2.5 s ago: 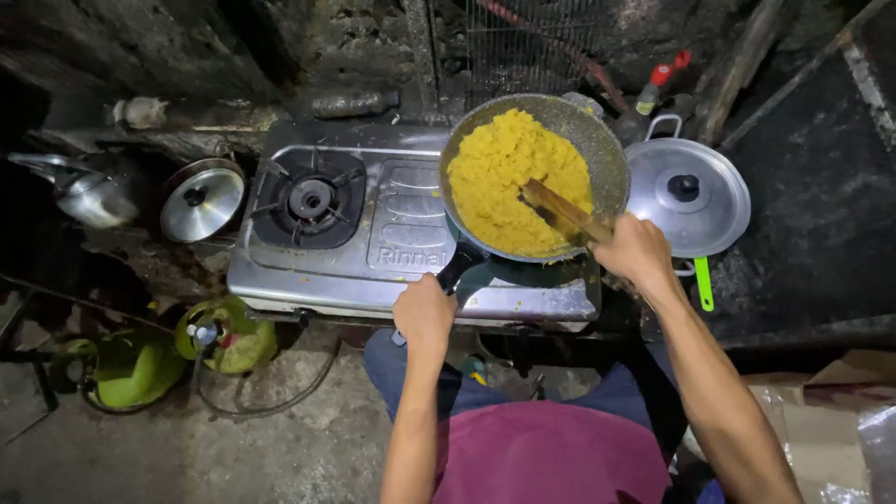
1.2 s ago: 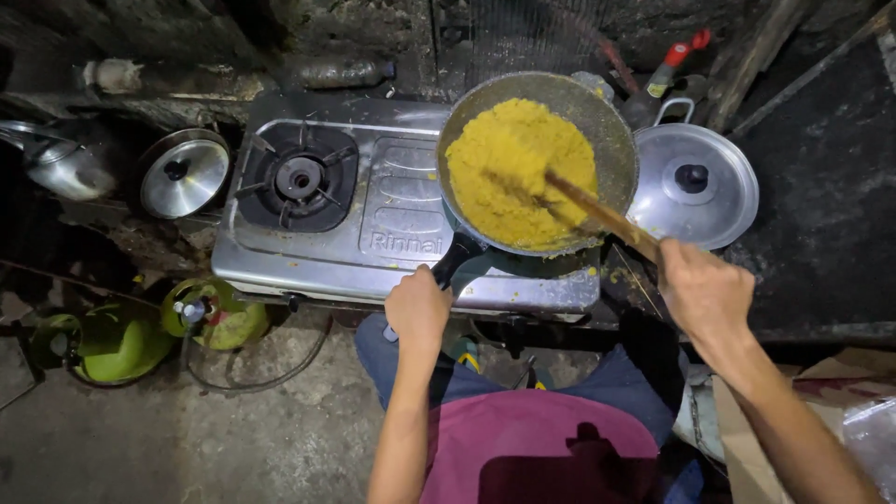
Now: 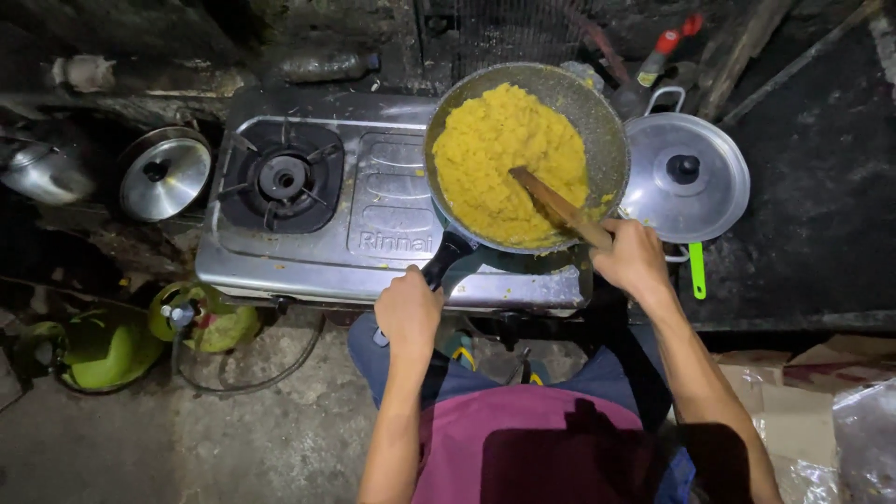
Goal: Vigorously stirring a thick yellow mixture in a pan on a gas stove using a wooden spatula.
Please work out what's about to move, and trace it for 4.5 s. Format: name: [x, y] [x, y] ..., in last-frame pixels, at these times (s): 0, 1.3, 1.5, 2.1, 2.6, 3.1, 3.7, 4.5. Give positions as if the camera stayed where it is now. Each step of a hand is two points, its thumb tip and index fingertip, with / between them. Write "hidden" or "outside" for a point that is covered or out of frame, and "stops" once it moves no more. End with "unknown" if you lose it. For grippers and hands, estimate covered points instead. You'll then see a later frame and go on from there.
wooden spatula: [563, 209] [578, 228] [596, 229] [616, 217] [635, 242] [593, 242] [606, 221] [605, 229]
right hand: [593, 251]/[596, 234] [647, 275]/[637, 262] [675, 261]/[677, 251] [715, 250]/[717, 234] [714, 309]/[712, 282] [658, 332]/[654, 309] [661, 270]/[662, 243] [649, 284]/[646, 260]

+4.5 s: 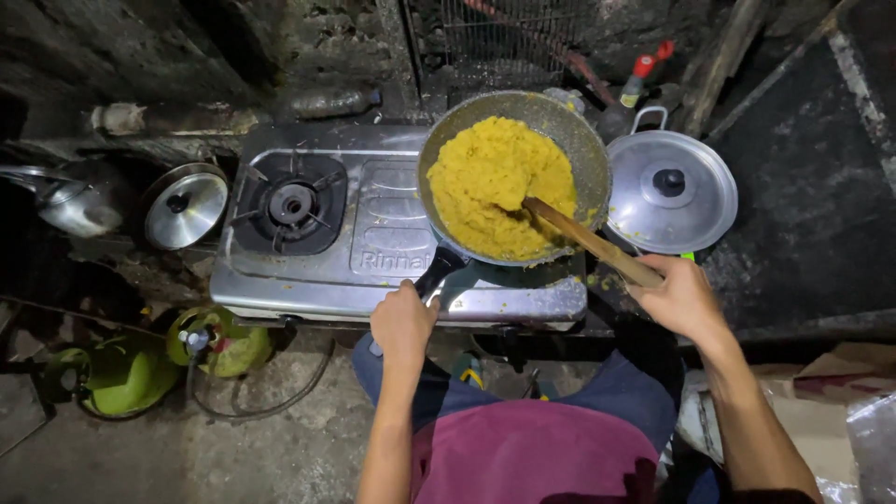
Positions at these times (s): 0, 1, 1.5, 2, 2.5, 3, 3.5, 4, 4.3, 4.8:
wooden spatula: [588, 239] [601, 219] [593, 244] [566, 216] [585, 236] [602, 245] [576, 229] [586, 222] [580, 241] [611, 248]
right hand: [631, 290]/[629, 267] [649, 286]/[644, 267] [655, 297]/[654, 274] [609, 257]/[607, 231] [637, 297]/[638, 257] [695, 262]/[696, 259] [618, 273]/[623, 262] [642, 265]/[628, 239] [643, 298]/[642, 273] [706, 271]/[704, 262]

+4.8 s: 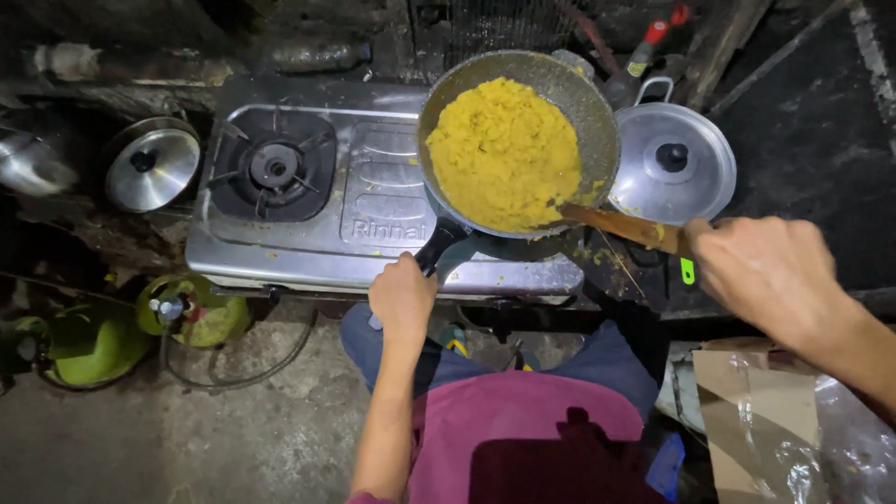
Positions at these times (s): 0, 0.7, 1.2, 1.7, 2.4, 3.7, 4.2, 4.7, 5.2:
wooden spatula: [623, 225] [549, 236] [551, 206] [648, 176] [642, 138] [658, 178] [558, 236] [532, 212] [623, 196]
right hand: [720, 251]/[718, 242] [578, 288]/[577, 272] [569, 297]/[564, 290] [738, 213]/[735, 186] [725, 162]/[700, 135] [775, 181]/[736, 158] [602, 285]/[597, 261] [568, 285]/[559, 283] [709, 271]/[699, 242]

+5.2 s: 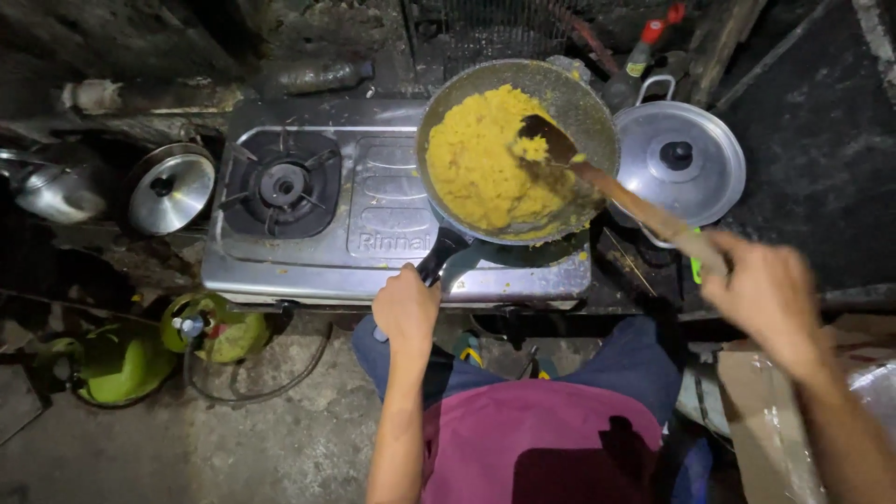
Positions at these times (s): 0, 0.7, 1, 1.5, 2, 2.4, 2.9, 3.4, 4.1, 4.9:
wooden spatula: [623, 197] [643, 203] [583, 243] [533, 226] [559, 201] [631, 201] [572, 244] [503, 220] [609, 211] [656, 181]
right hand: [714, 270]/[703, 240] [749, 221]/[750, 199] [656, 285]/[629, 262] [575, 295]/[568, 282] [573, 311]/[566, 289] [712, 284]/[704, 243] [653, 287]/[633, 267] [523, 304]/[519, 304] [672, 282]/[679, 259] [745, 236]/[741, 235]

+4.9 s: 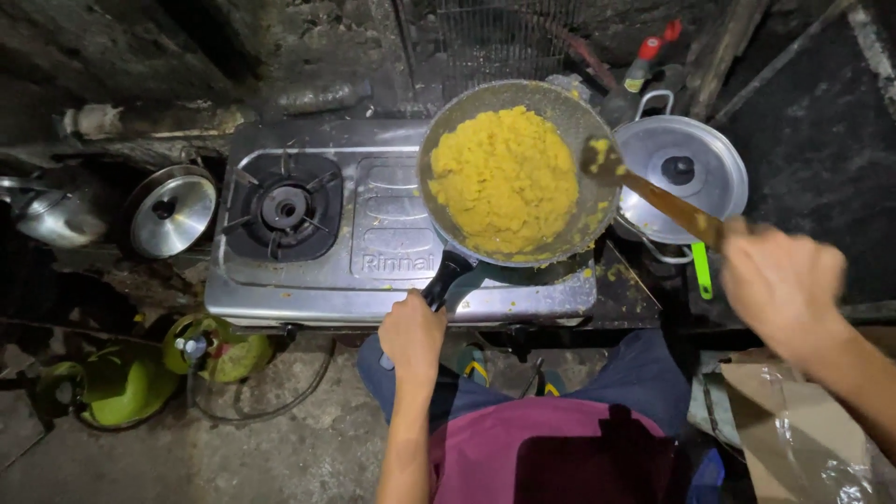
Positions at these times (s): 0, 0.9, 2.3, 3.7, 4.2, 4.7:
wooden spatula: [658, 197] [666, 161] [524, 242] [501, 252] [546, 262] [517, 253]
right hand: [751, 253]/[746, 252] [786, 174]/[794, 193] [552, 337]/[539, 326] [536, 309]/[534, 305] [615, 340]/[609, 325] [571, 316]/[576, 312]

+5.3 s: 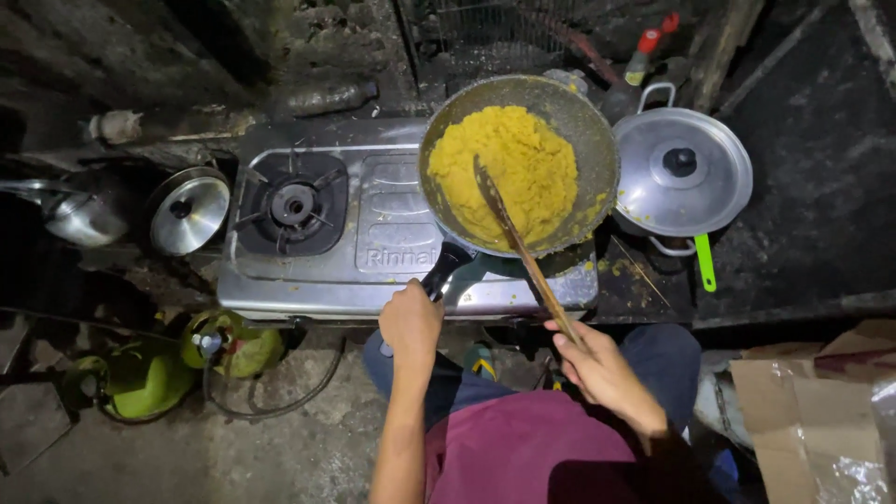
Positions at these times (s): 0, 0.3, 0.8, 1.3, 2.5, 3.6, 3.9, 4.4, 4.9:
wooden spatula: [524, 253] [495, 258] [565, 222] [663, 183] [529, 237] [566, 198] [593, 261] [531, 193] [603, 250]
right hand: [561, 335]/[550, 332] [532, 320]/[519, 325] [600, 314]/[614, 300] [757, 213]/[752, 205] [564, 316]/[561, 300] [607, 266]/[611, 246] [660, 330]/[662, 302] [579, 254]/[584, 235] [705, 321]/[688, 283]

